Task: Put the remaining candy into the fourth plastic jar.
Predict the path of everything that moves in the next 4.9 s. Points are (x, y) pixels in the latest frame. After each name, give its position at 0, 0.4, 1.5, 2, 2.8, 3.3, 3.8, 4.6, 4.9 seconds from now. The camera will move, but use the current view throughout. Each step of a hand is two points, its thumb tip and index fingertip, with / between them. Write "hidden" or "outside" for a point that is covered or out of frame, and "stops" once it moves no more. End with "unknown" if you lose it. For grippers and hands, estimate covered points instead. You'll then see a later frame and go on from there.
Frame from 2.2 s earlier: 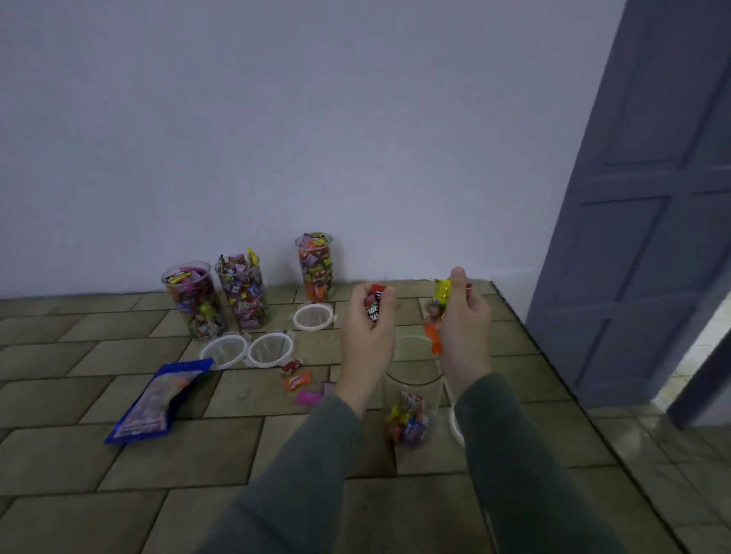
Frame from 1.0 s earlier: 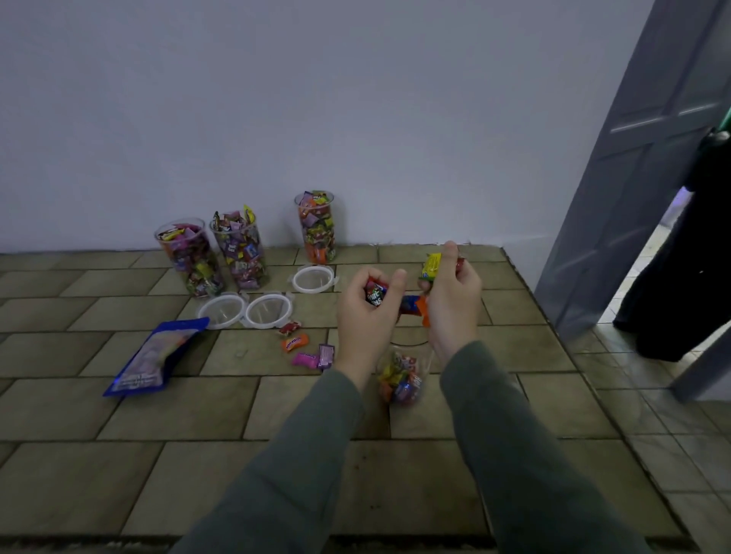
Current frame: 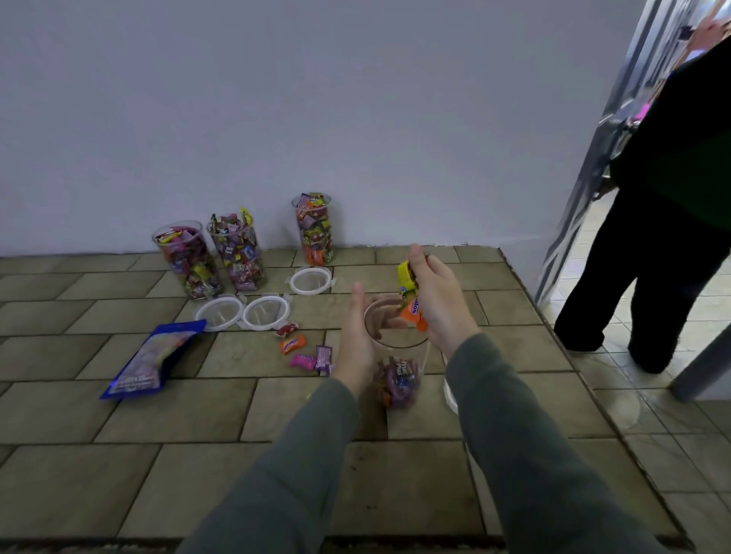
handful of pink-wrapped candies: (305, 361) (305, 361) hidden (296, 359) (286, 360) (280, 360) (311, 280) (366, 288) (372, 294)
handful of yellow and purple candies: hidden hidden hidden (318, 365) (306, 346) (296, 331) (403, 264) (409, 273) (410, 275)
left hand: (362, 283)/(407, 305) (363, 284)/(408, 308) (317, 326)/(324, 314) (312, 353)/(308, 338) (297, 355)/(293, 354) (293, 360)/(296, 354) (347, 265)/(340, 264) (396, 266)/(398, 293) (372, 266)/(392, 267)
right hand: (412, 242)/(399, 272) (411, 250)/(401, 266) (304, 343)/(291, 332) (315, 369)/(321, 346) (296, 338)/(312, 346) (282, 315)/(298, 329) (402, 230)/(393, 260) (417, 236)/(404, 265) (420, 235)/(403, 261)

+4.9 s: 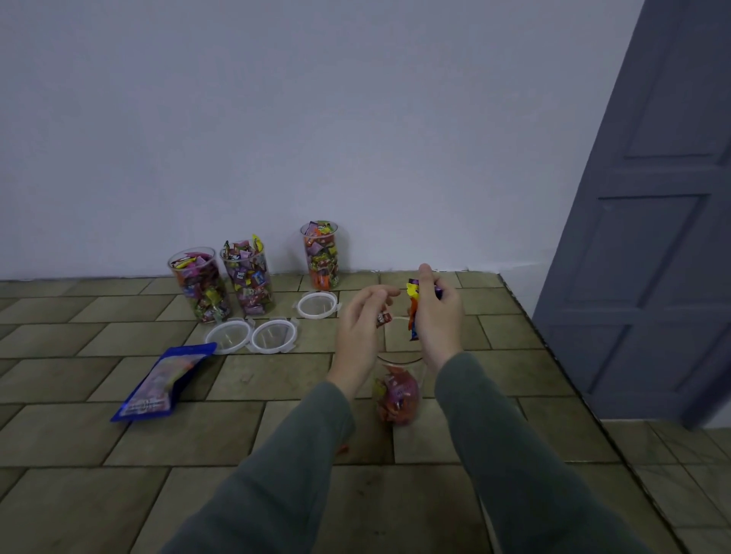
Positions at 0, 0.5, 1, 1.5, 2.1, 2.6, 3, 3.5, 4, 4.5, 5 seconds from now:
handful of yellow and purple candies: (416, 300) (411, 306) (407, 313) (372, 303) (406, 318) hidden hidden hidden hidden hidden hidden
left hand: (380, 292)/(398, 293) (358, 307)/(401, 321) (360, 306)/(394, 322) (360, 310)/(393, 318) (363, 308)/(393, 324) (342, 326)/(372, 335) (353, 442)/(343, 424) (335, 413)/(340, 406) (355, 323)/(355, 322) (271, 360)/(272, 352) (196, 375)/(163, 362)
right hand: (425, 263)/(409, 288) (422, 263)/(405, 284) (397, 282)/(392, 299) (377, 302)/(374, 307) (395, 316)/(368, 294) (369, 337)/(387, 295) (361, 371)/(402, 318) (359, 370)/(398, 320) (349, 365)/(393, 318) (345, 309)/(372, 276) (231, 371)/(231, 375)

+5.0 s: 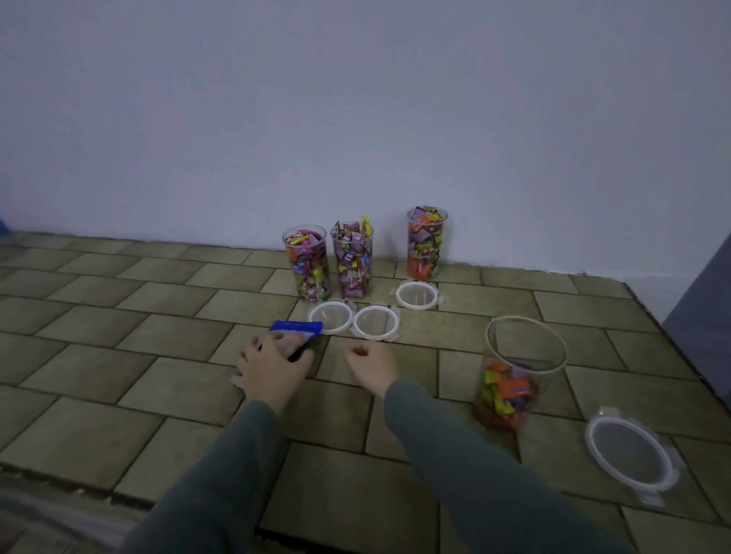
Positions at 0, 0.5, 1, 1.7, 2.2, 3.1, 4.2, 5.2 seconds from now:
blue foil candy bag: (286, 345) (310, 346) (352, 365) (432, 399) (452, 407) (427, 355) (470, 291) (490, 293)
left hand: (309, 353)/(278, 336) (326, 371)/(300, 332) (347, 325)/(346, 315) (443, 383)/(444, 382) (449, 378)/(455, 377) (456, 399)/(419, 303) (420, 297)/(422, 294) (439, 275)/(421, 254)
right hand: (344, 354)/(341, 358) (330, 330)/(325, 338) (369, 327)/(359, 330) (431, 351)/(419, 365) (444, 350)/(433, 374) (419, 329)/(428, 345) (503, 255)/(494, 235) (539, 292)/(537, 285)

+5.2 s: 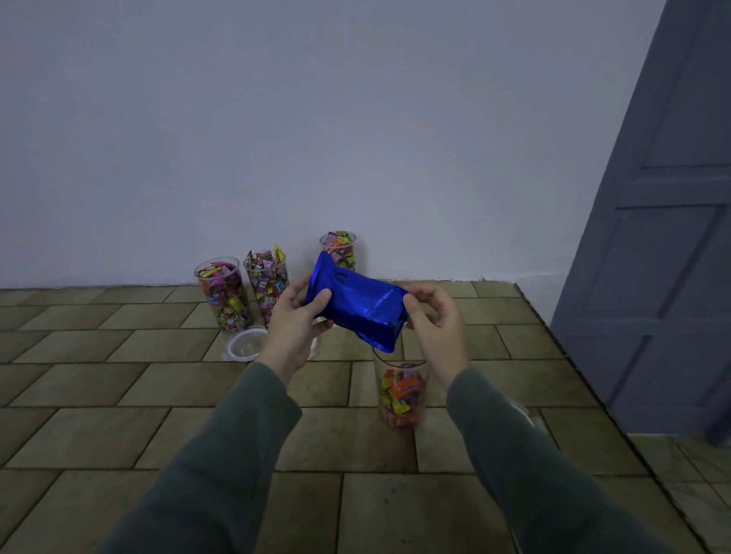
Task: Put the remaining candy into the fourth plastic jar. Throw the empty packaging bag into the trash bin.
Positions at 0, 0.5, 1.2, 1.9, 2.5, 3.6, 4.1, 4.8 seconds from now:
blue foil candy bag: (358, 303) (361, 294) (378, 284) (389, 291) (371, 297) outside outside hidden
left hand: (327, 292)/(315, 274) (336, 284)/(326, 257) (358, 261)/(354, 231) (374, 266)/(360, 249) (342, 265)/(346, 269) outside outside outside
right hand: (406, 297)/(403, 291) (417, 309)/(418, 305) (430, 321)/(429, 316) (426, 310)/(423, 302) (415, 299)/(432, 274) (33, 542)/(58, 485) stops

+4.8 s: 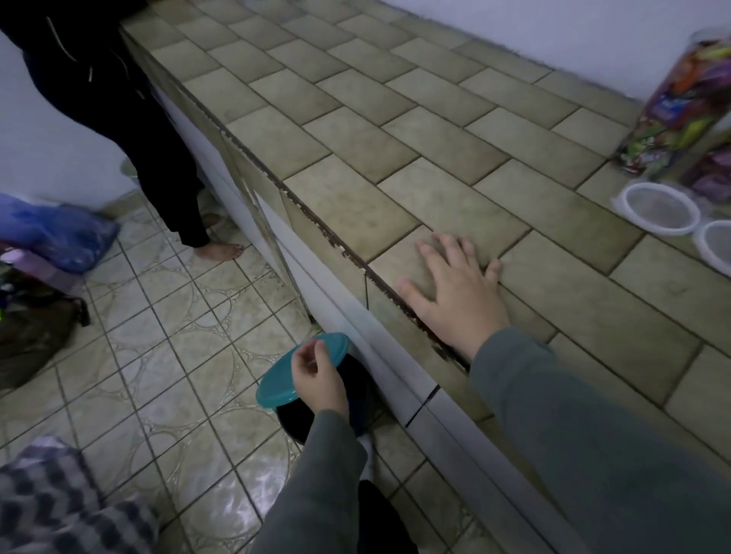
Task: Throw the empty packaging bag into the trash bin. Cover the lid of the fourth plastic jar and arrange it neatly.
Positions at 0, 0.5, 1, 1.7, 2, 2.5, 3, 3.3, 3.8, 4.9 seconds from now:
left hand: (318, 344)/(321, 340) outside outside outside outside outside outside outside outside outside
right hand: (402, 276)/(419, 238) outside outside outside outside outside outside outside outside outside

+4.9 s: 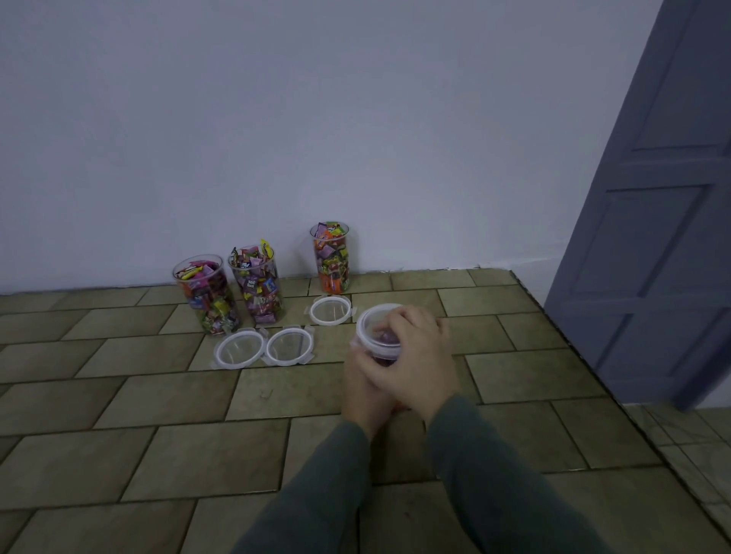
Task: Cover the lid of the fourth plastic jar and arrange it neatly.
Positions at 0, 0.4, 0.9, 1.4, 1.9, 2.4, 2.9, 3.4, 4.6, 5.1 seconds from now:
large clear plastic jar: (388, 363) (387, 364) (384, 365) (394, 367) (437, 346) stops
large white-rimmed clip lid: (386, 328) (385, 328) (381, 333) (391, 333) (438, 314) stops
clear jar full of candy: (331, 258) (331, 258) (331, 258) (331, 258) (331, 258) (331, 258) (334, 256) (352, 276) (340, 337) (342, 333)
small white-rimmed clip lid: (331, 310) (331, 310) (331, 310) (331, 310) (331, 310) (331, 310) (332, 310) (311, 291) (344, 305) (342, 304)
left hand: (407, 358)/(389, 336) (414, 353)/(390, 332) (412, 385)/(372, 329) (420, 386)/(386, 334) (360, 356)/(368, 337) (326, 312)/(329, 306) (327, 322)/(329, 317) (291, 274)/(300, 278) (344, 281)/(351, 273) (347, 285)/(369, 289)
right hand: (358, 346)/(376, 338) (359, 349)/(376, 343) (361, 310)/(366, 304) (386, 310)/(382, 304) (324, 269)/(325, 255) (318, 262)/(355, 249) (317, 259)/(346, 239) (333, 283)/(360, 262) (314, 347)/(338, 302) (312, 345)/(342, 298)

